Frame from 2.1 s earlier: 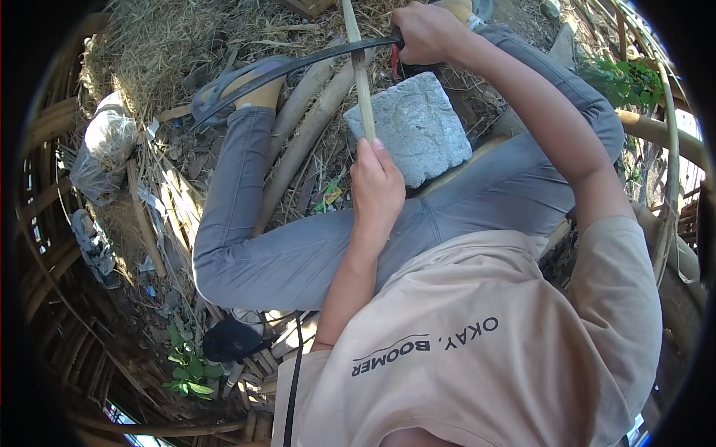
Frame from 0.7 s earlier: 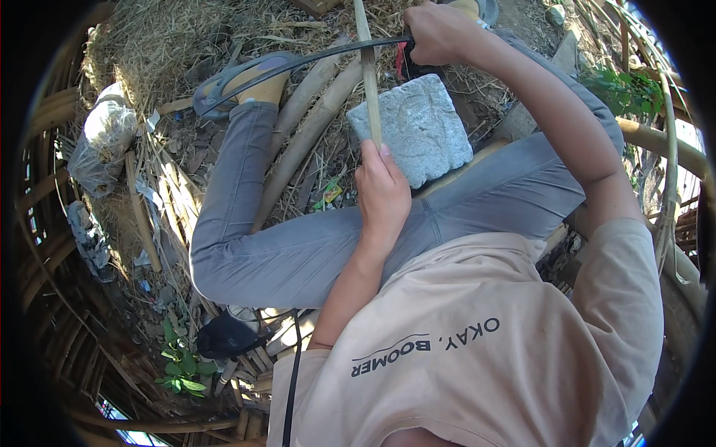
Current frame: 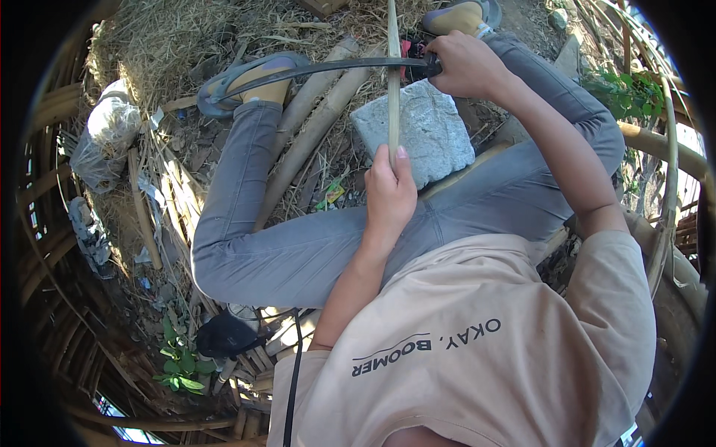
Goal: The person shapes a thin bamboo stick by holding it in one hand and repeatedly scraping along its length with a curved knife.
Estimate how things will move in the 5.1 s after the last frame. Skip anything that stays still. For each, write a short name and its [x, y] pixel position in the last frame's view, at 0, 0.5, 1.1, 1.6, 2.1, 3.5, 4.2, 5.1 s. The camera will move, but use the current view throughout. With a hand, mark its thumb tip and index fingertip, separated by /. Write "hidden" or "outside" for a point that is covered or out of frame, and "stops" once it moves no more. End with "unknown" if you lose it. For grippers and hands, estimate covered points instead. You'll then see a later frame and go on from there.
thin bamboo stick: [394, 103] [377, 117] [370, 123] [365, 131] [361, 123] [365, 109] [356, 93] [353, 87]
curved knife: [341, 64] [350, 63] [396, 8] [537, 25] [513, 50] outside [366, 6] [350, 49]
left hand: [403, 151]/[401, 166] [371, 138]/[379, 165] [371, 149]/[382, 156] [372, 158]/[377, 145] [358, 153]/[371, 150] [366, 146]/[377, 157] [351, 132]/[361, 143] [350, 112]/[357, 139]
right hand: [442, 74]/[437, 57] [427, 89]/[442, 79] [452, 82]/[468, 65] [488, 84]/[496, 89] [465, 96]/[462, 105] [451, 55]/[470, 63] [429, 68]/[439, 70] [419, 87]/[434, 87]

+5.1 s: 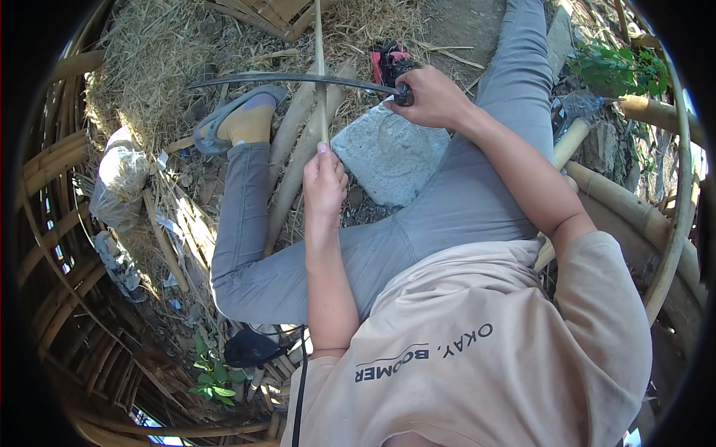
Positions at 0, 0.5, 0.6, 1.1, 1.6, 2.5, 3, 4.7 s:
curved knife: [313, 78] [308, 82] [303, 82] [298, 84] [300, 85] [294, 77] stops
left hand: [323, 143]/[335, 168] [320, 146]/[331, 171] [314, 147]/[326, 173] [311, 144]/[322, 171] [311, 145]/[321, 172] [307, 141]/[323, 167] [310, 140]/[328, 161] [318, 140]/[337, 145]
right hand: [390, 103]/[407, 98] [385, 112]/[400, 104] [386, 113]/[401, 106] [379, 106]/[400, 100] [379, 112]/[399, 109] [376, 98]/[392, 89] [372, 91]/[392, 79] [384, 82]/[383, 71]

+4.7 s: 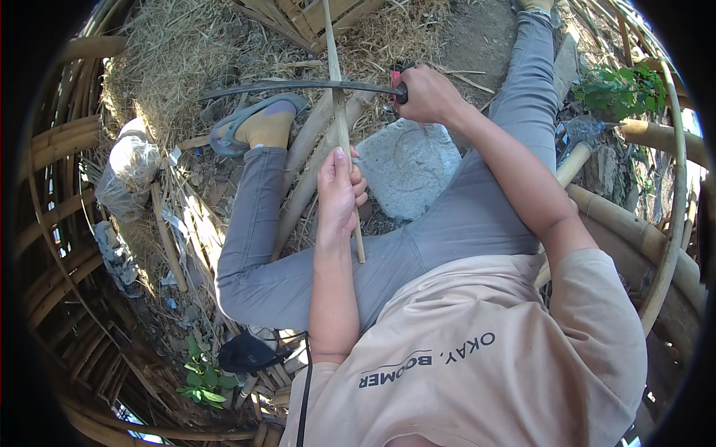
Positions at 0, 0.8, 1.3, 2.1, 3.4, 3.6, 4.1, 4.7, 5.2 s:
curved knife: [315, 84] [314, 83] [314, 88] [310, 86] [305, 84] [319, 48] [301, 81] [299, 53] [296, 42]
left hand: [340, 149]/[357, 156] [339, 149]/[357, 156] [339, 149]/[357, 157] [341, 151]/[357, 156] [337, 159]/[345, 166] [338, 159]/[345, 167] [336, 158]/[349, 167] [337, 156]/[353, 166] [339, 158]/[355, 169]
right hand: [404, 100]/[403, 90] [402, 98]/[403, 87] [401, 100]/[405, 90] [400, 100]/[401, 88] [401, 95]/[400, 83] [405, 86]/[403, 74] [394, 88]/[399, 77] [386, 64]/[389, 53] [383, 55]/[386, 44]

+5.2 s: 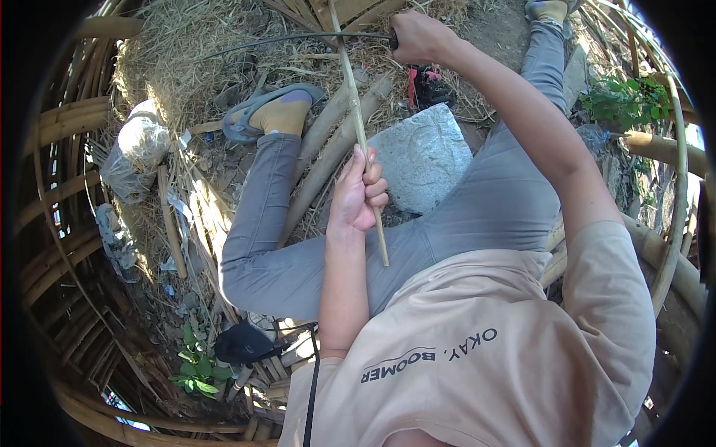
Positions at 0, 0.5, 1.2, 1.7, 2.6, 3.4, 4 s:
curved knife: [312, 35] [307, 75] [309, 66] [312, 77] [345, 94] [352, 101] [352, 101]
right hand: [402, 51]/[404, 41] [404, 58]/[401, 47] [401, 61]/[403, 49] [408, 69]/[409, 58] [417, 151]/[424, 132] [546, 145]/[573, 156] [546, 143]/[573, 156]

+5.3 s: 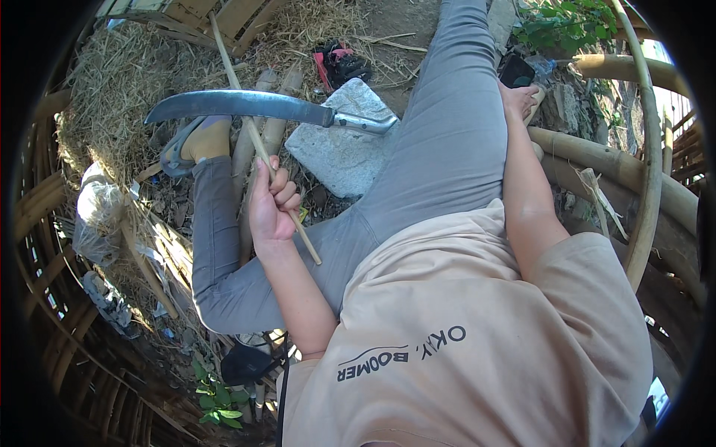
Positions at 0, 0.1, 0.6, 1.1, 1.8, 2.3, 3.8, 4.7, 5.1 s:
curved knife: [272, 104] [272, 104] [272, 104] [272, 104] [270, 94] [266, 71] [232, 77] [223, 120] [230, 63]
right hand: [494, 80]/[531, 90] [495, 79]/[532, 90] [494, 79]/[530, 90] [500, 73]/[535, 77] [352, 130]/[356, 114] [331, 114]/[352, 102] [311, 64]/[315, 51] [302, 77]/[300, 66] [311, 51]/[315, 41]

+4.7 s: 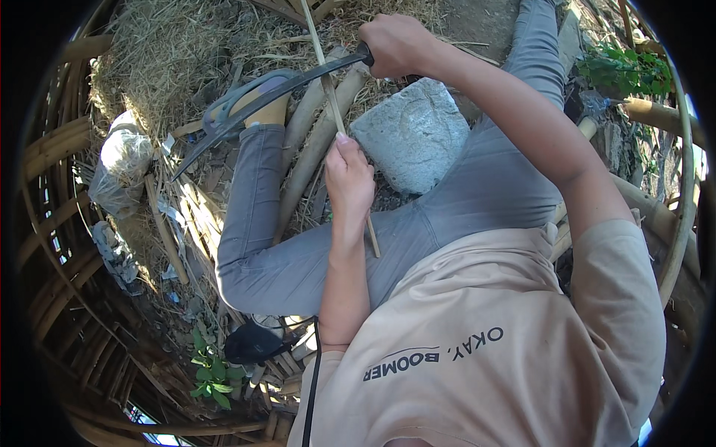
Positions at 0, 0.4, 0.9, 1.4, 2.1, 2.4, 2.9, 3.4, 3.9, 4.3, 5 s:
curved knife: [280, 91] [298, 33] [290, 30] [287, 80] [287, 72] [295, 40] [290, 47] [284, 73] [277, 93] [280, 72] [276, 70]
right hand: [382, 63]/[380, 50] [394, 39]/[399, 29] [384, 28]/[390, 18] [377, 59]/[384, 50] [380, 51]/[389, 41] [384, 35]/[397, 27] [387, 33]/[395, 21] [378, 49]/[383, 38] [368, 61]/[369, 45] [373, 59]/[376, 47] [368, 47]/[372, 35]

